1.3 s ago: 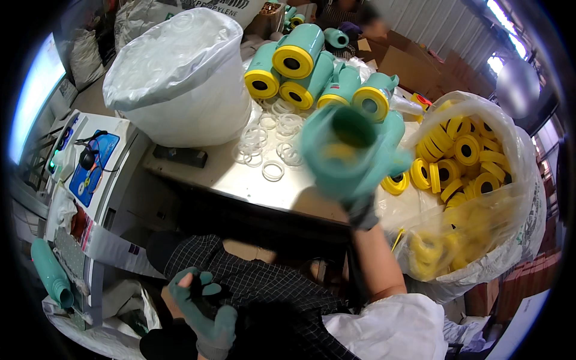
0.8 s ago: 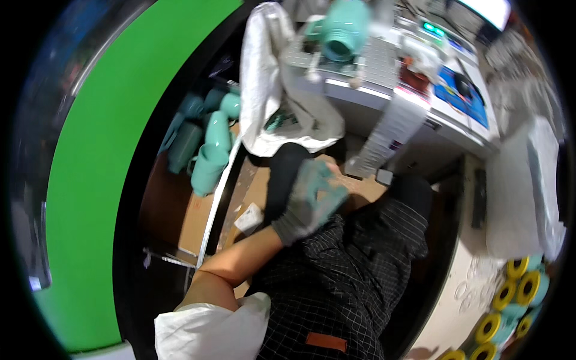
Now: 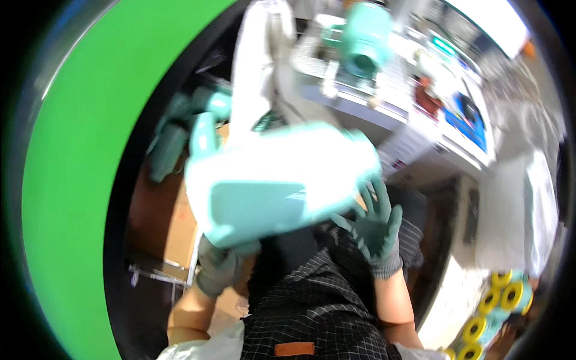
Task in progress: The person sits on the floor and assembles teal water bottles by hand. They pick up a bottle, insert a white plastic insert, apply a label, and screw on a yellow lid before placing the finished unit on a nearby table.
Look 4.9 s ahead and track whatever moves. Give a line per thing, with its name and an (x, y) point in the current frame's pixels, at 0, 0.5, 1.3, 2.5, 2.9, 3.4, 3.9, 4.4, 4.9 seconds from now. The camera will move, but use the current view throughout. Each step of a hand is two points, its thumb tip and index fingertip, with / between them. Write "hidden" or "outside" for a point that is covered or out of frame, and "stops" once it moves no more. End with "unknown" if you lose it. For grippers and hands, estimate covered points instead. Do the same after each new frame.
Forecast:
teal bottle with handle: (279, 183) (368, 263) (347, 252) (378, 249) (375, 258) (373, 255) (371, 252) (357, 266) (373, 255)
white plastic ring: hidden hidden hidden hidden (479, 276) (409, 236) (384, 242) hidden hidden
left hand: (248, 242)/(246, 223) (380, 298)/(408, 261) (382, 293)/(407, 263) (379, 276)/(412, 224) (375, 271)/(405, 228) (372, 268)/(407, 235) (369, 272)/(373, 254) (388, 234)/(387, 227) (396, 185)/(391, 163)
right hand: (396, 209)/(373, 183) (392, 298)/(401, 272) (383, 293)/(387, 285) (441, 280)/(443, 279) (471, 277)/(472, 277) (401, 260)/(409, 250) (366, 281)/(379, 262) (365, 271)/(378, 261) (375, 283)/(391, 264)

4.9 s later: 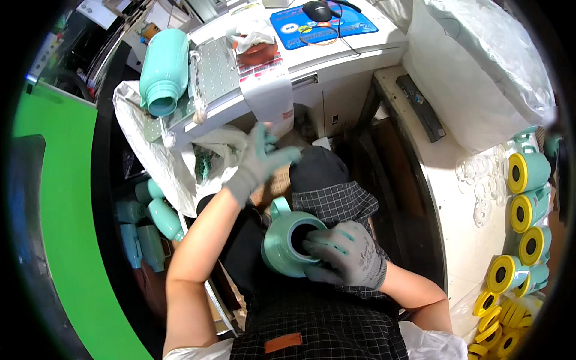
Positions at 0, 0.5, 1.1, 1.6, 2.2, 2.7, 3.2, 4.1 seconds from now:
teal bottle with handle: (291, 245) (295, 241) (295, 241) (295, 241) (295, 241) (295, 241) (285, 241) (343, 152)
white label backing strip: (268, 99) (277, 114) (277, 108) (273, 113) (277, 107) (269, 114) stops
small white and red label: hidden (305, 148) (305, 145) (208, 219) (205, 219) (205, 219) (205, 219) hidden
small red barcode label: hidden (305, 157) (305, 157) (305, 157) (303, 154) (266, 221) (236, 244) (345, 86)
left hand: (290, 153)/(277, 135) (274, 165)/(279, 144) (298, 152)/(292, 145) (204, 218)/(197, 222) (296, 161)/(290, 153) (277, 225)/(273, 219) (244, 248)/(246, 245) (185, 175)/(158, 161)
right hand: (310, 271)/(309, 246) (312, 165)/(311, 142) (309, 161)/(305, 149) (310, 161)/(300, 152) (317, 167)/(309, 141) (367, 191)/(354, 192) (338, 281)/(349, 234) (425, 210)/(421, 166)

